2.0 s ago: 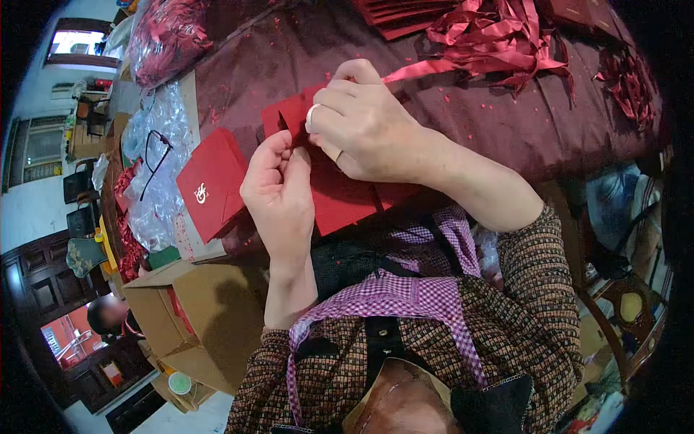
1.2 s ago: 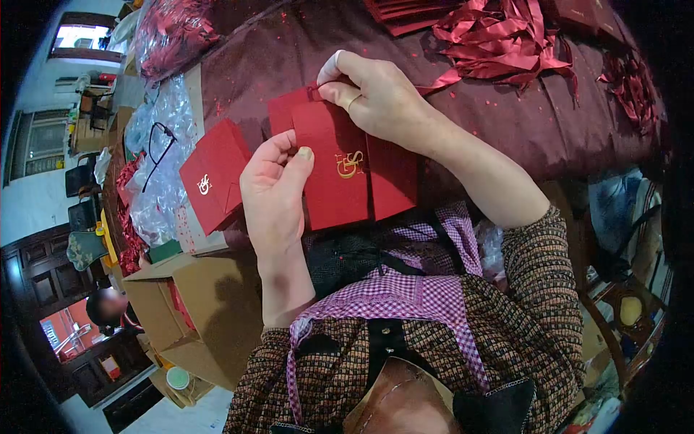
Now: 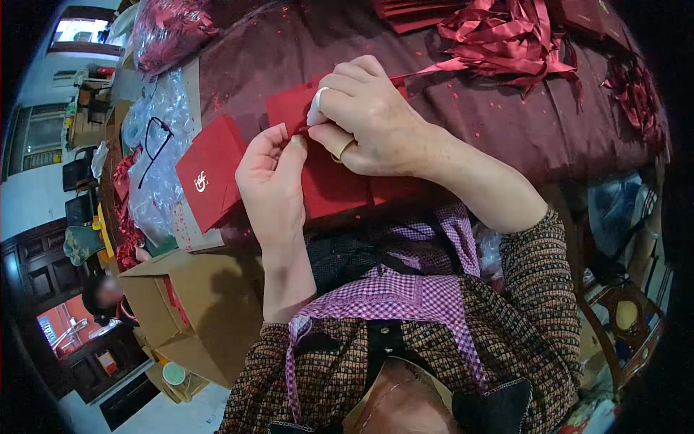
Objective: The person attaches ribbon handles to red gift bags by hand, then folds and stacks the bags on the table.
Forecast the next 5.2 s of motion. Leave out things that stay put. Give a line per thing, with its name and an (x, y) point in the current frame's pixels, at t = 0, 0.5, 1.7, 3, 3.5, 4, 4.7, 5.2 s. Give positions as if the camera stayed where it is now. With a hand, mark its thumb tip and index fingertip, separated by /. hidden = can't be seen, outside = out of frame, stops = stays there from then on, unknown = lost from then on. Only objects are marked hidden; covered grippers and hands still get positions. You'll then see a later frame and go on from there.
red gift bag with gold logo: (352, 163) (348, 164) (358, 176) (346, 175) (384, 184) (346, 161) (347, 144) (356, 138)
red satin ribbon: (418, 74) (419, 76) (424, 79) (376, 105) (403, 117) (371, 102) (372, 124) (360, 100)
left hand: (296, 137)/(292, 121) (306, 138)/(298, 120) (279, 150)/(280, 136) (295, 169)/(285, 156) (332, 179)/(329, 169) (288, 156)/(293, 154) (292, 141)/(293, 146) (312, 158)/(310, 141)
right hand: (323, 125)/(328, 122) (326, 123)/(335, 118) (326, 153)/(326, 126) (322, 111)/(315, 92) (317, 120)/(332, 114) (417, 102)/(400, 85) (496, 167)/(465, 130) (422, 155)/(417, 141)

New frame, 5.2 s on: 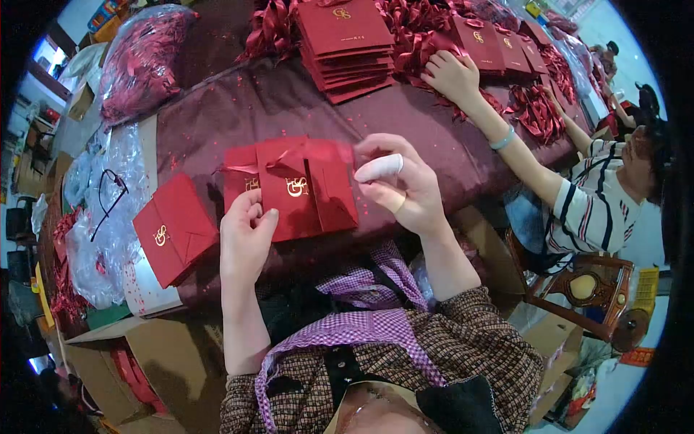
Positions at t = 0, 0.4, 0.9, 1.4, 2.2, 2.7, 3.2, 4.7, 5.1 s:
red gift bag with gold logo: (307, 189) (305, 186) (296, 179) (300, 181) (311, 170) (317, 169) (313, 168) (309, 174) (318, 167)
red satin ribbon: (320, 152) (314, 164) (300, 151) (303, 152) (319, 146) (322, 148) (316, 140) (320, 145) (325, 142)
left hand: (272, 208)/(268, 194) (273, 207)/(269, 194) (272, 209)/(269, 185) (280, 213)/(277, 193) (285, 209)/(282, 199) (289, 207)/(286, 199) (288, 205)/(289, 190) (293, 218)/(287, 192) (293, 217)/(294, 197)
right hand: (366, 188)/(363, 177) (315, 234)/(309, 225) (306, 206)/(307, 200) (305, 207)/(309, 202) (304, 212)/(313, 206) (307, 204)/(314, 202) (314, 201)/(318, 194) (312, 209)/(318, 200) (317, 205)/(326, 200)

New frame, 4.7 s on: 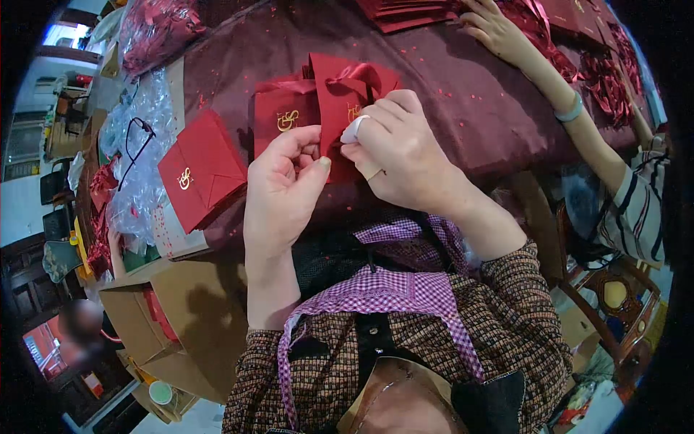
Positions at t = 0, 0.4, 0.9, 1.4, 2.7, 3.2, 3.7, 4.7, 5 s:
red gift bag with gold logo: (349, 109) (360, 101) (359, 112) (379, 131) (400, 192) (332, 153) (331, 153) (330, 175) (323, 169)
red satin ribbon: (363, 74) (369, 70) (373, 80) (380, 81) (349, 142) (286, 122) (194, 155) (217, 144) (212, 140)
left hand: (326, 161)/(321, 129) (326, 160)/(329, 136) (324, 162)/(325, 150) (337, 176)/(343, 161) (392, 259)/(389, 173) (276, 163)/(288, 132) (270, 171)/(236, 145) (266, 184)/(264, 172) (263, 174)/(262, 164)
right hand: (351, 152)/(358, 142) (356, 148)/(368, 143) (360, 163)/(377, 155) (366, 173)/(343, 134) (416, 176)/(434, 153) (382, 222)/(350, 175) (392, 185)/(368, 138) outside outside

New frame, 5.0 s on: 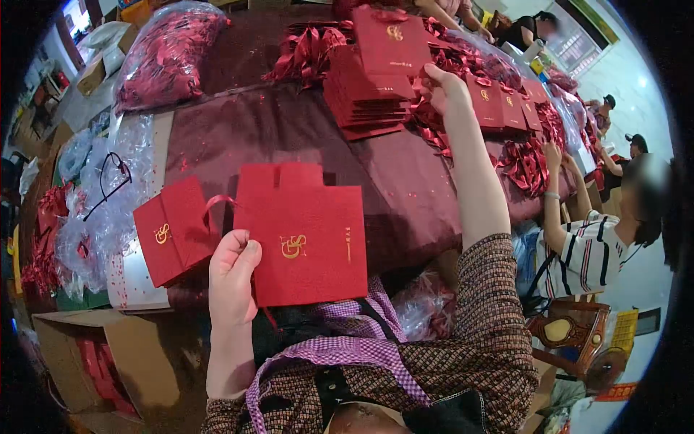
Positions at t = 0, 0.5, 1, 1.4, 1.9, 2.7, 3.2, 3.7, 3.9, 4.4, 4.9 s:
red gift bag with gold logo: (304, 245) (292, 242) (287, 243) (295, 253) (265, 95) hidden hidden hidden hidden hidden hidden
red satin ribbon: (215, 204) (234, 258) (239, 248) (240, 233) hidden hidden hidden hidden hidden hidden hidden
red gift bag with gold logo: (393, 43) (310, 230) (314, 225) (310, 241) (290, 67) (255, 122) (259, 116) stops
red gift bag with gold logo: (173, 232) (173, 232) (173, 232) (173, 232) (173, 232) (183, 220) (173, 219) (162, 223) (119, 227) (98, 284) (115, 264)
left hand: (254, 243)/(254, 235) (249, 223)/(255, 201) (250, 221)/(259, 217) (273, 253)/(266, 217) (109, 243)/(110, 223) (206, 260)/(178, 214) (191, 254)/(168, 219) (173, 259)/(159, 223) (126, 261)/(112, 232) (107, 314)/(96, 282) (124, 292)/(116, 258)
right hand: (427, 64)/(424, 64) (346, 186)/(342, 178) (339, 189)/(337, 179) (349, 205)/(342, 187) (333, 52)/(323, 43) (288, 136)/(291, 131) (244, 300)/(227, 269) (227, 289)/(217, 248) (236, 289)/(222, 253) (237, 295)/(222, 275) (239, 296)/(226, 286)

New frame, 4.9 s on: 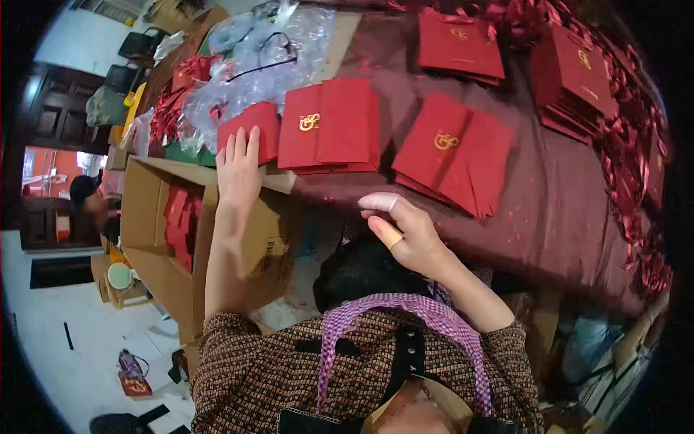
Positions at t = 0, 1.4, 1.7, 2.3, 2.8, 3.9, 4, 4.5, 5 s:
stack of folded red gift bags: (330, 125) (326, 120) (325, 120) (318, 109) (322, 108) (326, 113) (313, 108) stops
left hand: (246, 163)/(252, 129) (341, 159)/(341, 113) (337, 156)/(336, 111) (323, 144)/(319, 104) (329, 142)/(318, 103) (323, 156)/(320, 109) (327, 151)/(322, 106) (322, 146)/(312, 105) (324, 147)/(319, 106)
right hand: (374, 221)/(367, 204) (421, 247)/(420, 230) (497, 220)/(498, 205) (453, 238)/(454, 219) (363, 221)/(363, 185) (359, 220)/(354, 185) (371, 238)/(365, 203) (423, 249)/(427, 229) (470, 223)/(499, 184)

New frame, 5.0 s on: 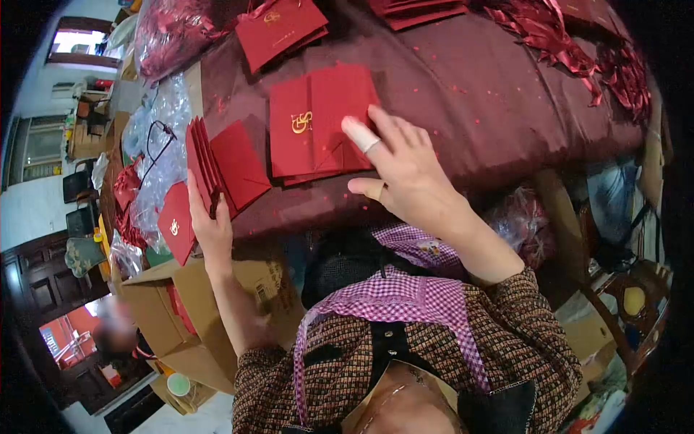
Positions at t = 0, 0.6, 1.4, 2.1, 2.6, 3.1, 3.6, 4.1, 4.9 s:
stack of folded red gift bags: (206, 166) (191, 165) (218, 163) (221, 170) (212, 174) stops
red gift bag with gold logo: (323, 122) (250, 126) (291, 126) (336, 115) (320, 118) (327, 133) (343, 140) (350, 140) (345, 147)
red satin ribbon: hidden hidden hidden hidden (538, 17) (445, 82) (436, 89) (439, 90) (434, 87)
left hand: (218, 197)/(192, 171) (207, 197)/(181, 176) (233, 201)/(207, 169) (279, 172)/(243, 137) (296, 117)/(264, 106) (283, 117)/(261, 106) (289, 120)/(283, 103) (296, 118)/(291, 103) (305, 127)/(308, 102)
right hand: (362, 179)/(357, 126) (304, 185)/(296, 155) (323, 185)/(319, 160) (506, 64)/(506, 49) (519, 41)/(519, 34) (319, 98)/(316, 89) (314, 100)/(318, 94) (319, 106)/(326, 98) (333, 116)/(334, 108)

